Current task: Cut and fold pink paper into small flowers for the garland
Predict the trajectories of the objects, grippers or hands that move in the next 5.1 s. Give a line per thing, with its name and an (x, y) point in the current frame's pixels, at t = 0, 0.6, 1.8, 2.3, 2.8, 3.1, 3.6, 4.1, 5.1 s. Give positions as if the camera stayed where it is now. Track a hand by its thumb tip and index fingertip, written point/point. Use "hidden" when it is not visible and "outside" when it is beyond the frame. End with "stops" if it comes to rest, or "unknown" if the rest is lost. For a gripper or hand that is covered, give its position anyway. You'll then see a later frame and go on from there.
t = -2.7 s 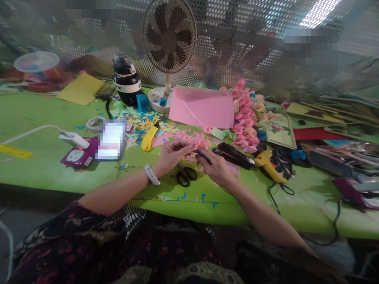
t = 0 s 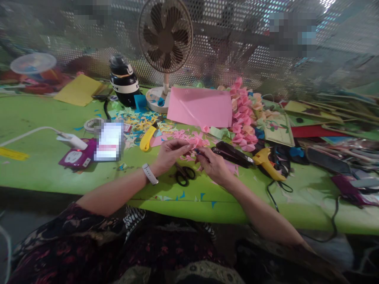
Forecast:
blue pen: (201, 154) (201, 154) (205, 159) (212, 148) (216, 146) (210, 152) hidden hidden hidden
small pink paper flower: (194, 145) (192, 144) (193, 160) (198, 149) stops
left hand: (194, 147)/(191, 147) (192, 144)/(188, 146) (196, 159)/(188, 163) (198, 155)/(197, 159) (197, 154)/(197, 156) (195, 149)/(197, 149) (197, 152)/(196, 152) stops
right hand: (196, 156)/(192, 152) (197, 155)/(192, 152) (195, 166)/(196, 164) (201, 152)/(203, 153) (208, 147)/(208, 148) (202, 150)/(208, 160) (199, 151)/(203, 162) (199, 153)/(207, 164) (198, 154)/(203, 164)

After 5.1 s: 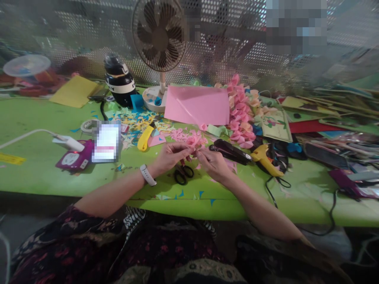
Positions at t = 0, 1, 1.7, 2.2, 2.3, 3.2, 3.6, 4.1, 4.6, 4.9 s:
blue pen: hidden hidden (200, 156) (201, 156) (202, 155) (201, 151) (203, 155) (203, 153) (204, 153) (214, 143)
small pink paper flower: (195, 147) (193, 145) (191, 145) (194, 145) (192, 143) (191, 143) (193, 143) (192, 144) (185, 138) (189, 141)
left hand: (195, 150)/(194, 153) (192, 146)/(188, 150) (193, 147)/(187, 152) (193, 146)/(190, 150) (191, 144)/(186, 151) (192, 145)/(187, 148) (191, 145)/(187, 149) (192, 147)/(190, 149) (185, 137)/(181, 140) (188, 140)/(186, 139)
right hand: (196, 153)/(201, 163) (196, 152)/(190, 151) (193, 155)/(188, 152) (192, 156)/(188, 154) (192, 156)/(189, 148) (195, 153)/(190, 150) (193, 156)/(190, 151) (195, 154)/(190, 151) (195, 153)/(191, 151) (206, 145)/(207, 141)

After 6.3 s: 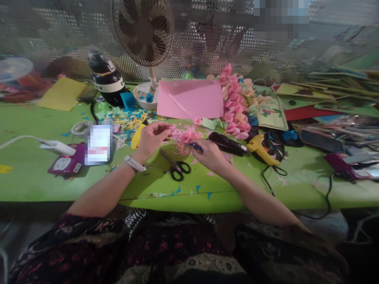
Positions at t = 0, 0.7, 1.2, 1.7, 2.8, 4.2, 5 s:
blue pen: (195, 146) (189, 153) stops
small pink paper flower: (172, 130) (174, 136) (186, 140) (186, 141) (178, 130) (177, 131) (173, 124)
left hand: (174, 130)/(171, 129) (173, 140)/(174, 134) (185, 148)/(185, 138) (184, 146)/(184, 145) (179, 135)/(171, 135) (178, 138)/(172, 134) (172, 131)/(165, 126)
right hand: (192, 149)/(187, 144) (192, 144)/(188, 146) (193, 144)/(190, 144) (192, 144)/(189, 145) (221, 133)/(219, 132) (240, 121)/(238, 122) (226, 126)/(220, 125)

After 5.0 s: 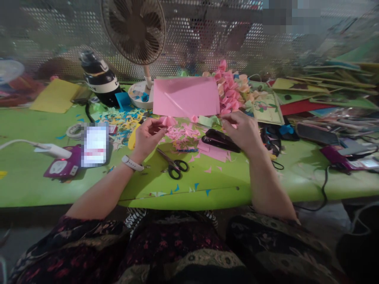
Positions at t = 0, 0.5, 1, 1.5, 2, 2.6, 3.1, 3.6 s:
yellow hot glue gun: (254, 145) (254, 145) (255, 142) (286, 125) (193, 135) (195, 136) stops
small pink paper flower: (169, 122) (169, 124) (173, 128) stops
left hand: (168, 129)/(161, 125) (170, 131)/(164, 129) (174, 135)/(168, 133) (176, 137)/(171, 134) (175, 135)/(170, 135) (177, 137)/(171, 136) stops
right hand: (222, 122)/(216, 121) (235, 124)/(234, 121) (256, 148)/(257, 140) (271, 130)/(281, 129) (191, 142)/(193, 143) (190, 145)/(191, 143) stops

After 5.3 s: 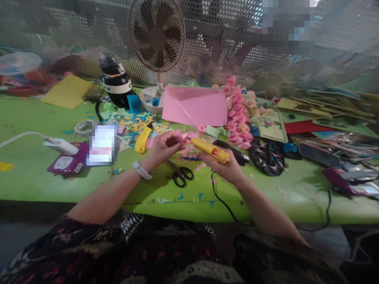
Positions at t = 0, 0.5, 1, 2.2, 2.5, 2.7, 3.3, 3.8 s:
yellow hot glue gun: (211, 150) (248, 156) (272, 160) (263, 164) stops
small pink paper flower: (185, 138) (184, 136) (181, 133) (171, 127) (176, 129) (179, 131) stops
left hand: (187, 144)/(181, 143) (185, 141)/(177, 139) (182, 137)/(174, 136) (175, 132)/(170, 130) (178, 138)/(172, 133) (182, 142)/(175, 135) stops

